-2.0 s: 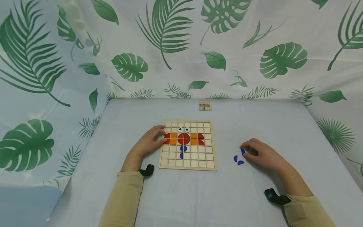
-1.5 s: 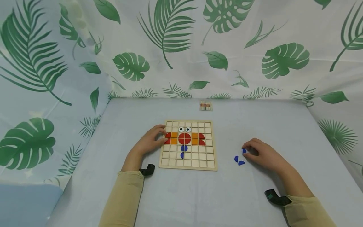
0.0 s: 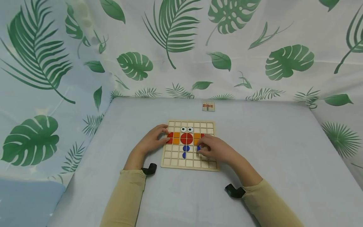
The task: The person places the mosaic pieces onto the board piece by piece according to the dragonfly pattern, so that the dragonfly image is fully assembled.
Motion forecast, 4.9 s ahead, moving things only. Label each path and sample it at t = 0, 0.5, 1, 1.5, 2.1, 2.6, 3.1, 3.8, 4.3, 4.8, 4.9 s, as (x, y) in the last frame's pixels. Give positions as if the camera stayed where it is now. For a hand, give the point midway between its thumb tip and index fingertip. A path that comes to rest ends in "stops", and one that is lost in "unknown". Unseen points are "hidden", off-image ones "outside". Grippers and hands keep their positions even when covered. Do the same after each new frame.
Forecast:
blue semicircle mosaic piece: (199, 148) (189, 152) (188, 155) stops
blue semicircle mosaic piece: (243, 164) (243, 164) (243, 164) (243, 164) (243, 164) (243, 164) (243, 164) (243, 164) (242, 164) (242, 156) (242, 156)
right hand: (204, 149) (194, 154) (193, 155) (196, 154) (196, 154) (196, 152) (213, 140) (249, 151) (249, 160) (249, 157) (248, 156)

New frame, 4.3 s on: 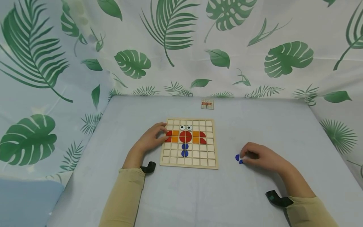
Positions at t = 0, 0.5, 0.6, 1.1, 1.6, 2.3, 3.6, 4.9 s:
blue semicircle mosaic piece: (241, 161) (241, 154) (241, 153) (240, 156) (239, 156) (239, 154) (193, 157) (186, 160)
right hand: (248, 158) (247, 154) (247, 154) (246, 155) (244, 157) (244, 156) (198, 158) (193, 159)

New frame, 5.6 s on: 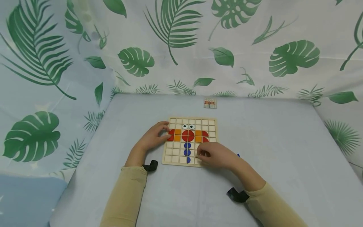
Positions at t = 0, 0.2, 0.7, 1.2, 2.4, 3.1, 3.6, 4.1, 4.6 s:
blue semicircle mosaic piece: (239, 156) (239, 156) (239, 156) (238, 157) (234, 152) (210, 150) (190, 151) (185, 157) (185, 159)
right hand: (205, 157) (217, 151) (242, 151) (243, 155) (240, 152) (216, 151) (198, 152) (191, 158) (191, 159)

